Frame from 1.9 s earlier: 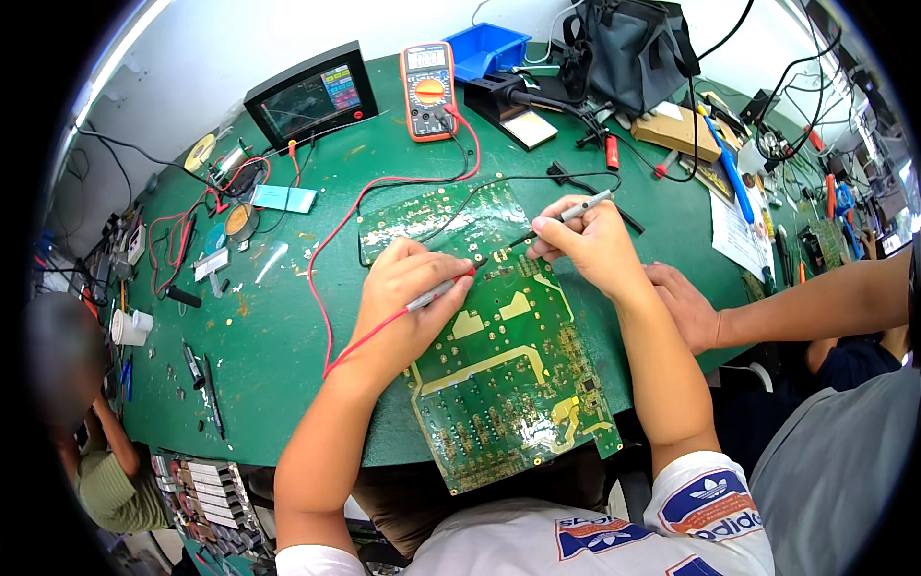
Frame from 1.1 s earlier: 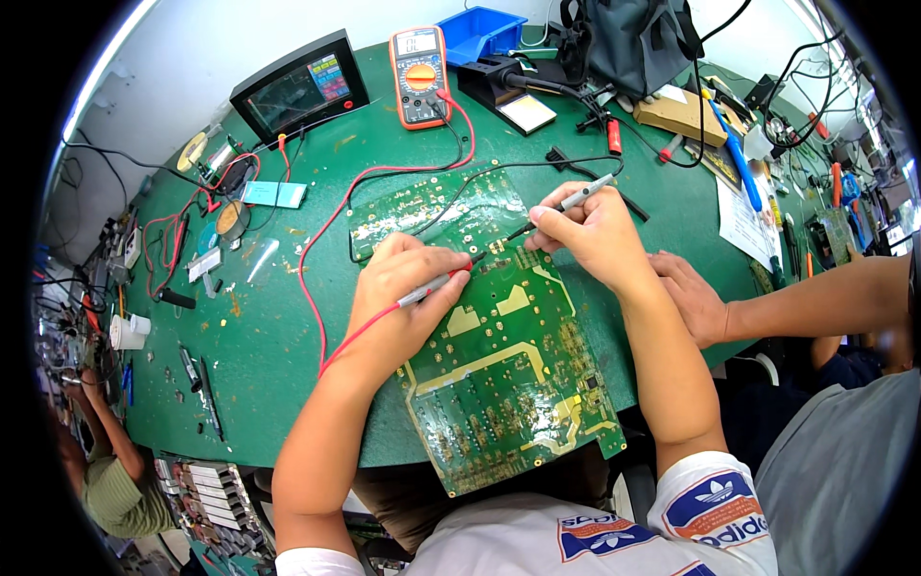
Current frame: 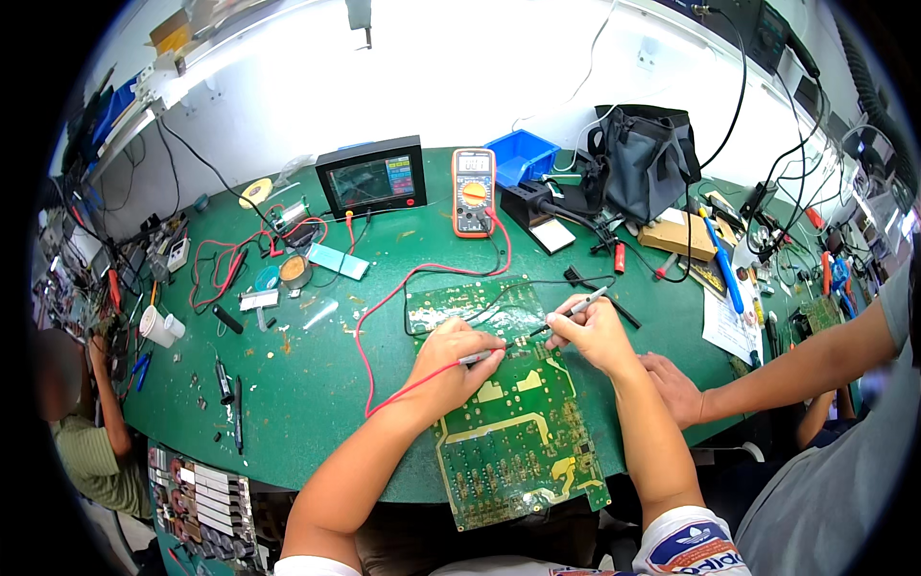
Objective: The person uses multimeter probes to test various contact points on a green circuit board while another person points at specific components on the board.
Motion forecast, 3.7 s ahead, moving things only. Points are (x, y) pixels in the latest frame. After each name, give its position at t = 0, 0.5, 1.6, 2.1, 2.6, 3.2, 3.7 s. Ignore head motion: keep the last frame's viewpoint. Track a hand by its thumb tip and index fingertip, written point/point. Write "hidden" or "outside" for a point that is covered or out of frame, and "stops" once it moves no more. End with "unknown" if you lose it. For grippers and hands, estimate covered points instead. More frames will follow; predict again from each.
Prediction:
red and grey multimeter probe: (484, 354) (482, 351) (410, 353) (406, 350) (406, 349) (399, 352) (399, 346)
black and grey multimeter probe: (568, 312) (570, 314) (552, 325) (537, 338) (537, 338) (525, 340) (534, 321)
left hand: (499, 358)/(501, 346) (497, 355)/(499, 342) (428, 352)/(432, 351) (424, 348)/(428, 347) stops
right hand: (550, 319)/(556, 320) (549, 320)/(555, 322) (535, 330)/(533, 325) (520, 343)/(516, 336) (519, 345)/(515, 336) (509, 347)/(506, 341) (520, 318)/(517, 328)

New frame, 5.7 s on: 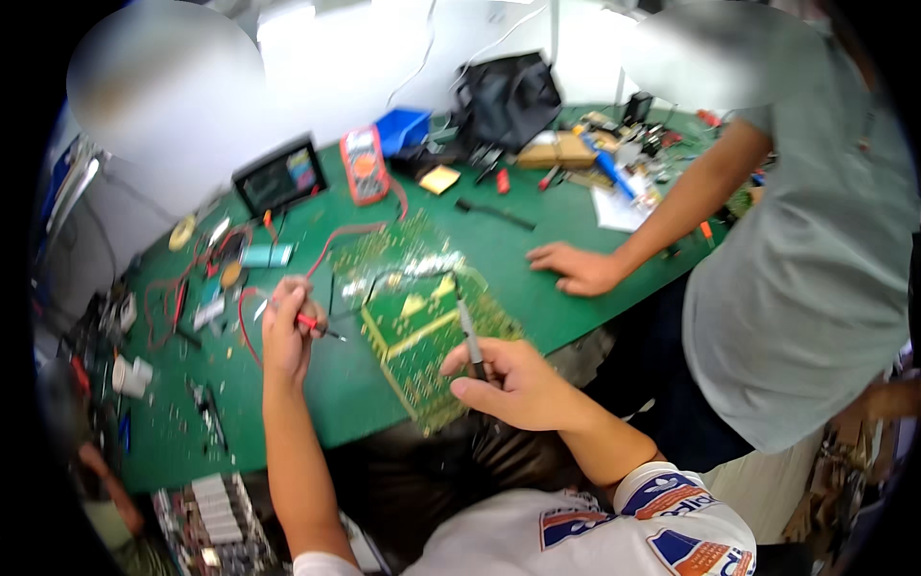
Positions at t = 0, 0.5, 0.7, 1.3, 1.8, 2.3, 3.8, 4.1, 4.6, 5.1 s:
red and grey multimeter probe: (304, 320) (360, 508) (384, 512) (388, 515) (378, 503) (370, 504) (369, 499) (371, 498) (377, 493) (374, 491)
black and grey multimeter probe: (476, 360) (444, 507) (454, 495) (433, 499) (483, 427) (497, 415) (501, 499) (493, 493) (532, 396) (529, 392)
left hand: (298, 286)/(307, 289) (372, 499)/(377, 497) (389, 495)/(400, 499) (391, 503)/(404, 497) (376, 503)/(380, 500) (377, 510)/(366, 500) (361, 494)/(376, 497) (361, 494)/(376, 497) (370, 493)/(388, 486) (369, 490)/(386, 485)
right hand: (454, 386)/(449, 375) (450, 524)/(464, 510) (447, 514)/(463, 507) (440, 514)/(452, 503) (486, 467)/(472, 464) (491, 450)/(480, 441) (506, 511)/(506, 500) (501, 505)/(496, 498) (542, 410)/(518, 426) (507, 408)/(505, 389)

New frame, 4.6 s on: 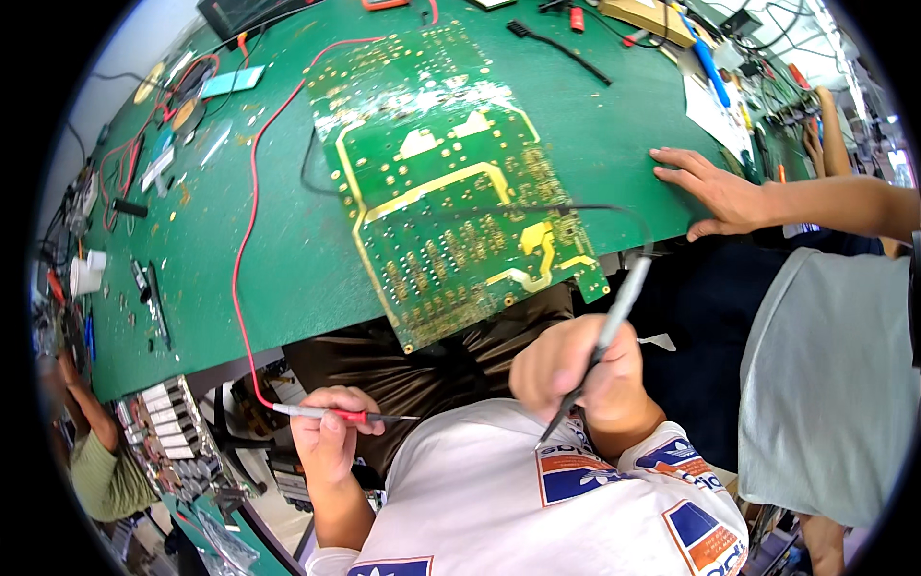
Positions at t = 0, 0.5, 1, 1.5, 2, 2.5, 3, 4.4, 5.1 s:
black and grey multimeter probe: (597, 350) (584, 328) (538, 354) (531, 367) (560, 335) (586, 322) (557, 337) (525, 350) (569, 317)
left hand: (330, 418)/(355, 402) (328, 417)/(352, 404) (356, 396)/(354, 382) (367, 394)/(359, 372) (362, 396)/(358, 374) (361, 402)/(355, 377) (365, 401)/(360, 378) (367, 403)/(363, 380) (361, 399)/(355, 373)
right hand: (610, 384)/(561, 388) (544, 340)/(548, 309) (497, 369)/(498, 337) (490, 370)/(488, 340) (522, 344)/(527, 315) (556, 327)/(558, 301) (514, 345)/(518, 313) (484, 360)/(483, 328) (536, 326)/(539, 294)

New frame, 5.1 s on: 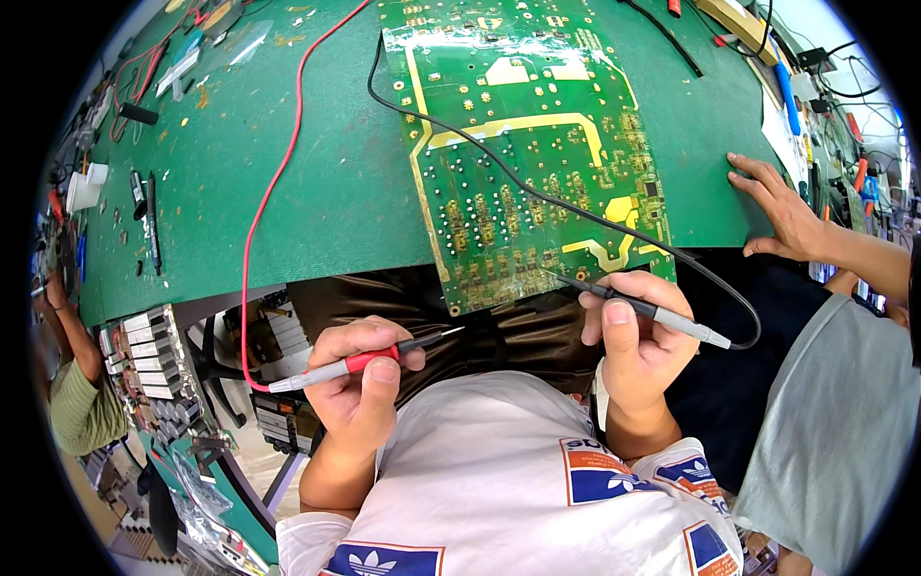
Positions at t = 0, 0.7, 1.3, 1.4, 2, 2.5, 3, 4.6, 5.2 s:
red and grey multimeter probe: (357, 363) (364, 323) (371, 322) (371, 324) (386, 324) (387, 328) (383, 330) hidden (367, 347)
black and grey multimeter probe: (645, 310) (640, 310) (630, 316) (625, 320) (607, 319) (634, 316) (642, 314) (665, 296) (658, 307)
left hand: (386, 362)/(381, 327) (390, 317)/(389, 293) (399, 316)/(394, 290) (401, 320)/(395, 291) (421, 322)/(413, 294) (422, 326)/(412, 297) (416, 329)/(406, 300) unknown
right hand: (608, 311)/(617, 276) (600, 306)/(609, 274) (582, 315)/(590, 281) (576, 320)/(586, 286) (566, 317)/(571, 282) (594, 316)/(598, 284) (606, 312)/(614, 281) (512, 448)/(542, 437) (591, 469)/(610, 443)

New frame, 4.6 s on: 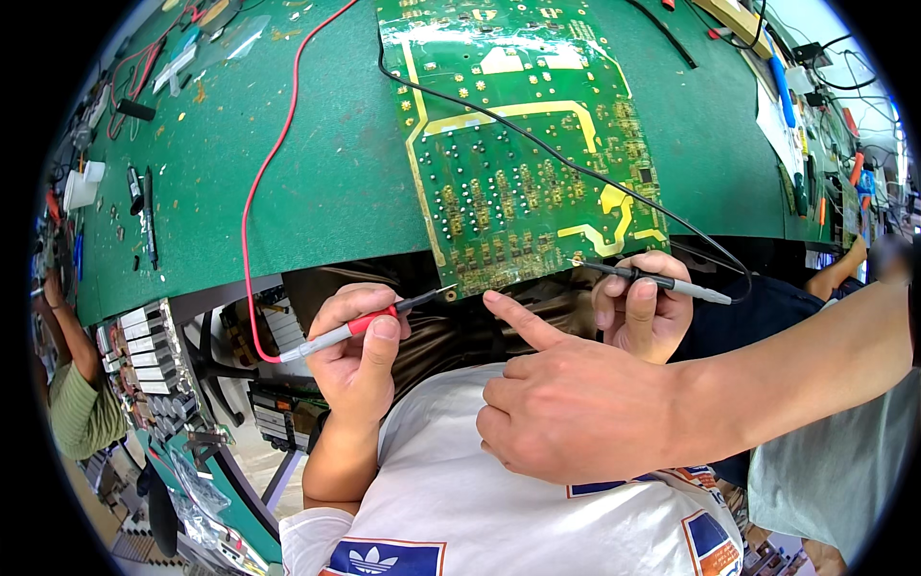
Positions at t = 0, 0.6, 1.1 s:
black and grey multimeter probe: (662, 281) (655, 290) (632, 303)
right hand: (511, 436)/(541, 424) (591, 455)/(610, 429) (609, 318)/(610, 279)

